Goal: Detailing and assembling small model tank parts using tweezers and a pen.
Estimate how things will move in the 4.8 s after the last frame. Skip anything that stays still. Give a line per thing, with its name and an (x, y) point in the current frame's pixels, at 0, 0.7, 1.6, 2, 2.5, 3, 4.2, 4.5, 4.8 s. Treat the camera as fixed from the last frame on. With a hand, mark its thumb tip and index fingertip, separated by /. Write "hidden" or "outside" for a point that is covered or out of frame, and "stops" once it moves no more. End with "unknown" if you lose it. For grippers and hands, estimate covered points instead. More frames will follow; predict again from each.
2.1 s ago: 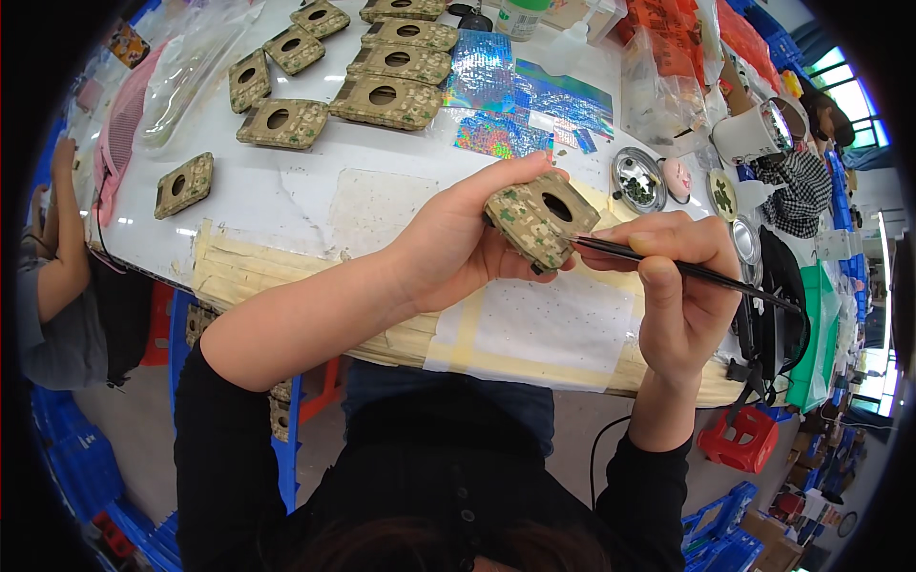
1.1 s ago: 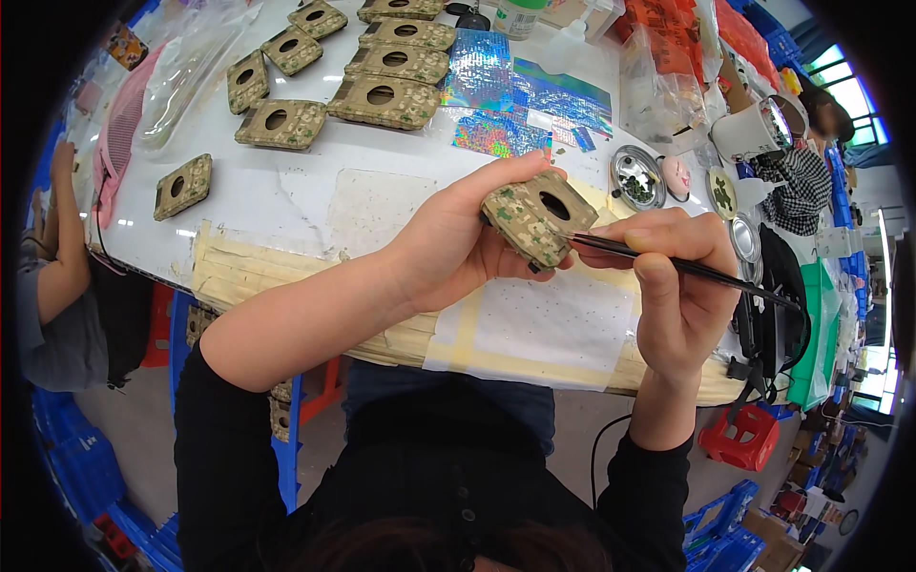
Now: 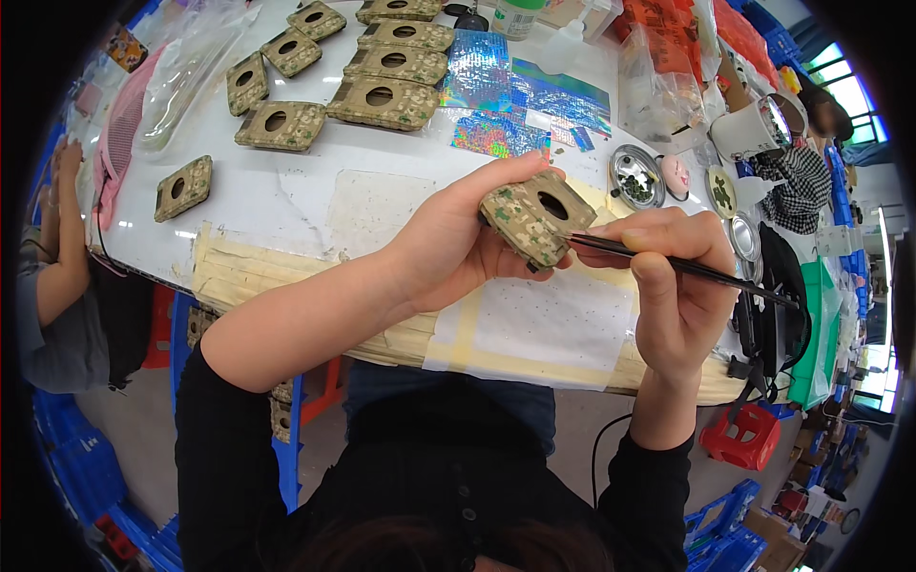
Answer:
camouflage model tank hull: (537, 220) (531, 214) (550, 211) (567, 218) (569, 218) (571, 218) (542, 231) (544, 237) (545, 239)
black tweezers: (680, 265) (725, 287) (689, 292) (687, 286) (677, 284) (675, 284) (695, 288) (680, 282) (676, 279)
thin glue applicator needle: hidden (645, 244) (647, 245) (631, 261) (618, 258) (619, 259) (643, 242) (621, 257) (617, 256)
left hand: (530, 149)/(574, 183) (515, 153)/(564, 185) (540, 168)/(545, 127) (568, 182)/(563, 118) unknown
right hand: (624, 257)/(626, 240) (705, 265)/(698, 244) (659, 253)/(675, 245) (654, 259)/(651, 253) (643, 255)/(644, 256) (642, 257)/(645, 257) (652, 256)/(665, 250) (655, 257)/(642, 242) (650, 251)/(638, 241)

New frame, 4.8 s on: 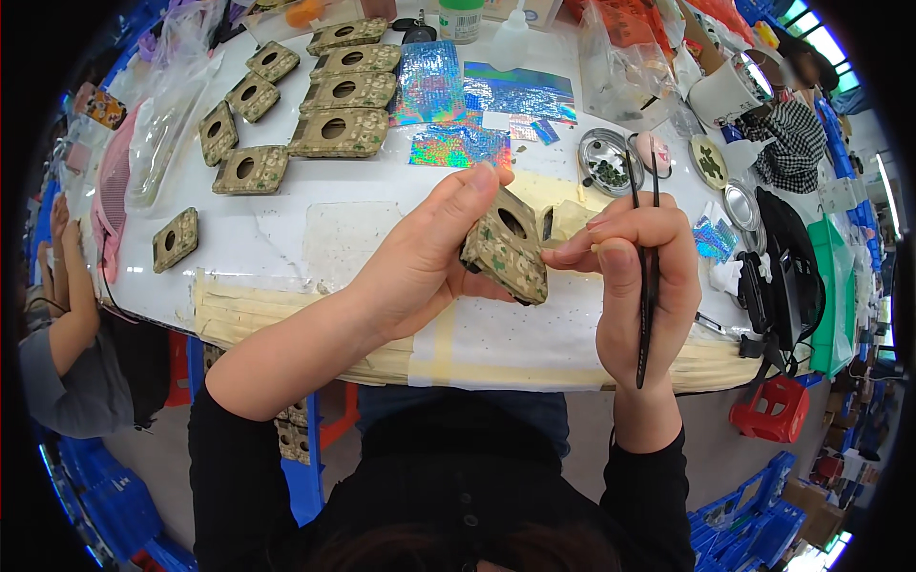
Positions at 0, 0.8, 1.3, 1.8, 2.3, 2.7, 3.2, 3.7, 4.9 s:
camouflage model tank hull: (507, 245) (506, 245) (505, 244) (496, 229) (496, 233) (501, 237) (500, 238) (500, 238) (459, 198)
black tweezers: (647, 269) (646, 267) (663, 264) (650, 257) (658, 259) (641, 259) (640, 257) (640, 256) (680, 263)
thin glue applicator needle: (580, 252) (577, 250) (594, 247) (610, 223) (585, 239) (573, 237) (570, 238) (570, 236) hidden
left hand: (471, 160)/(520, 177) (472, 160)/(518, 179) (469, 160)/(515, 179) (457, 155)/(512, 179) (460, 156)/(514, 183) (463, 159)/(518, 188) (466, 160)/(518, 188) (467, 158)/(518, 188) (431, 174)/(444, 139)
right hand: (609, 243)/(601, 232) (593, 233)/(601, 241) (628, 226)/(619, 228) (623, 222)/(637, 221) (604, 229)/(613, 233) (592, 221)/(594, 229) (588, 220)/(590, 227) (590, 217)/(592, 225) (660, 215)/(665, 200)

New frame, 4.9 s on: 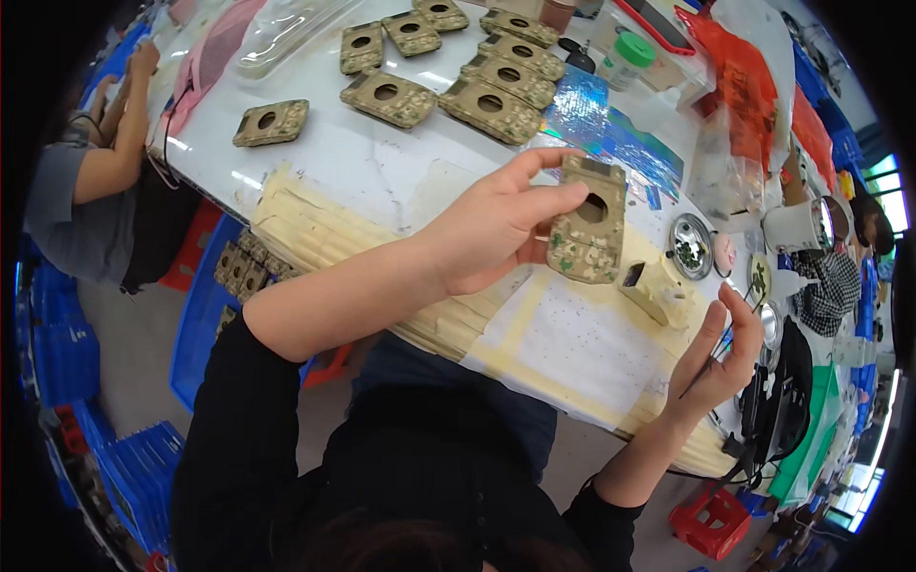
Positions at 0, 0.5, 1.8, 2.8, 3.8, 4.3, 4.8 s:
camouflage model tank hull: (587, 219) (441, 176) stops
camouflage model tank hull: (389, 99) (389, 99) (676, 292) (603, 226) (620, 261) stops
black tweezers: (720, 345) (725, 348) (712, 380) (690, 347) (715, 352) stops
left hand: (573, 189)/(584, 164) (445, 161)/(441, 115) (644, 310)/(727, 260) (609, 182)/(638, 206) (632, 201)/(653, 222) stops
right hand: (720, 301)/(727, 292) (732, 304)/(735, 297) (633, 335)/(710, 350) (678, 305)/(698, 293) (693, 302)/(705, 296) (685, 295)/(696, 297) (699, 300)/(709, 298)

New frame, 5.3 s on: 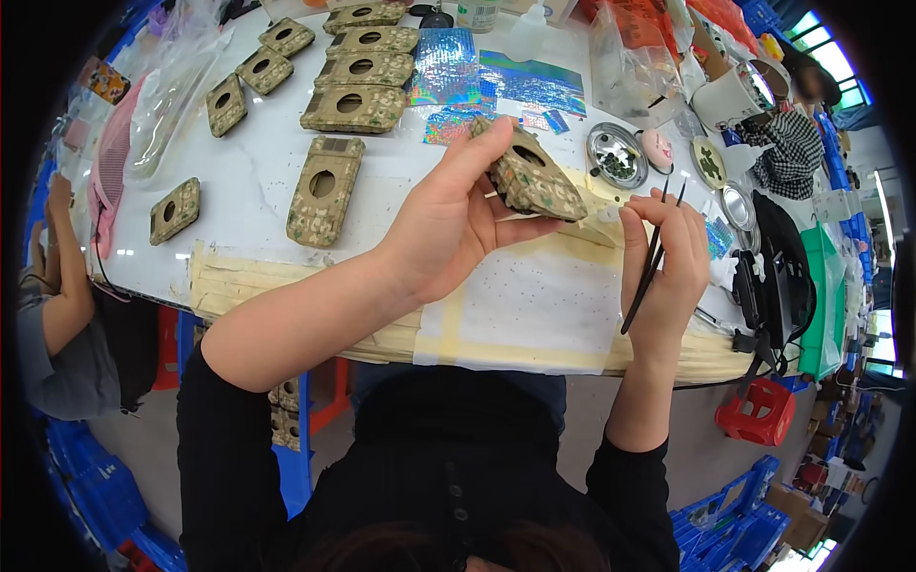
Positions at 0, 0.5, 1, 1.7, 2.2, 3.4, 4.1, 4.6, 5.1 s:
camouflage model tank hull: (531, 172) (520, 157) (522, 156) (520, 159) hidden hidden (524, 160) stops
black tweezers: (653, 256) (601, 334) (618, 313) stops
left hand: (493, 117)/(536, 130) (480, 109)/(521, 113) stops
right hand: (627, 213)/(642, 211) (558, 336)/(606, 277) (576, 304)/(584, 296) (568, 304)/(576, 302) stops

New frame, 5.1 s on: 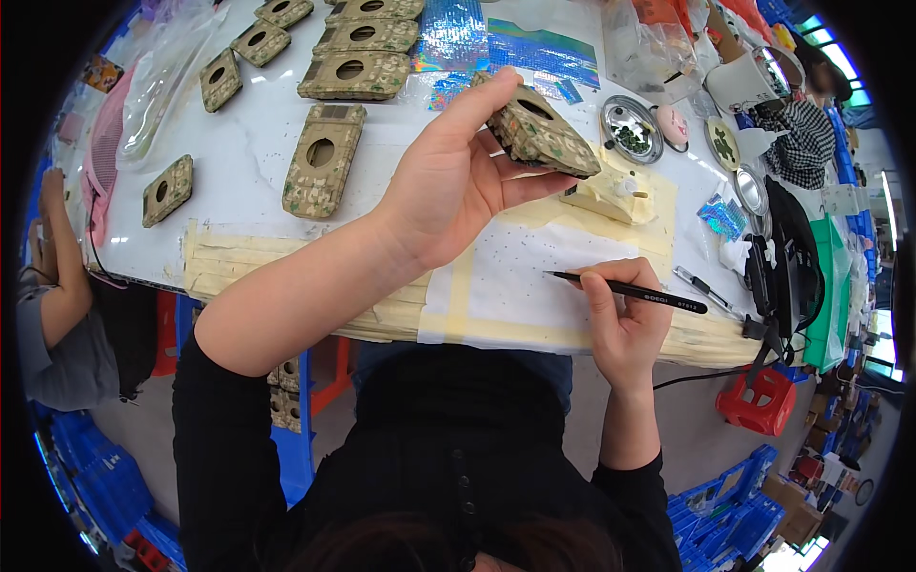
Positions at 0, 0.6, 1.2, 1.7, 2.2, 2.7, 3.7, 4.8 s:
camouflage model tank hull: (540, 127) (540, 126) (540, 127) (540, 128) (540, 128) (540, 136) (543, 150) (543, 147)
black tweezers: (628, 289) (632, 291) (642, 307) (638, 303) (641, 303) (711, 265) (697, 200) (693, 198)
right hand: (582, 276)/(592, 278) (588, 276)/(595, 279) (607, 295)/(610, 295) (603, 292)/(606, 295) (608, 291)/(610, 294) (689, 245)/(684, 247) (645, 178)/(650, 175) (653, 179)/(652, 174)

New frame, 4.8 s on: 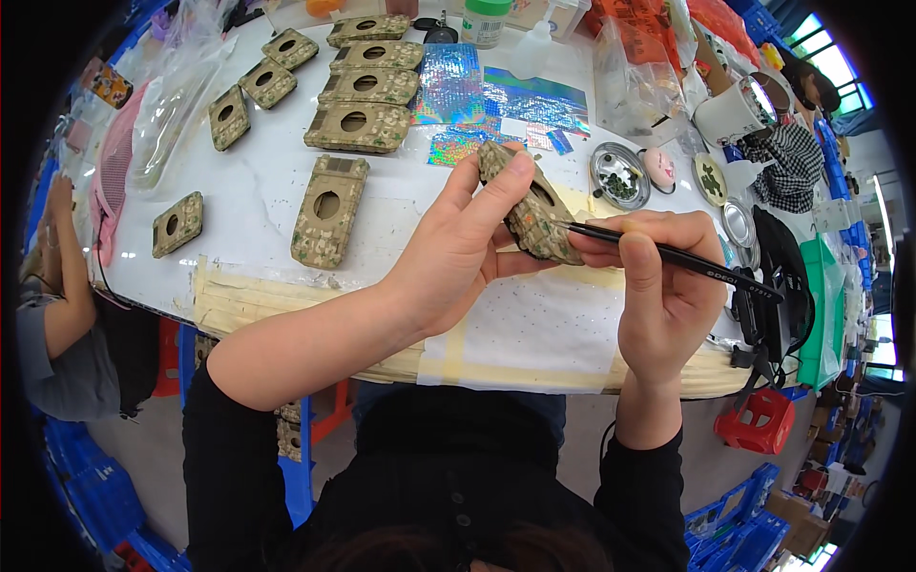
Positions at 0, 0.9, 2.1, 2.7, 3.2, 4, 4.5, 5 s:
camouflage model tank hull: (532, 206) hidden (535, 209) (549, 223) (549, 227) (541, 217) (532, 204) (535, 207)
black tweezers: (668, 253) hidden (654, 288) (680, 278) (666, 274) (700, 299) (675, 298) (679, 331)
thin glue applicator needle: hidden hidden (618, 239) (611, 233) (597, 231) (654, 240) (619, 239) (619, 239)

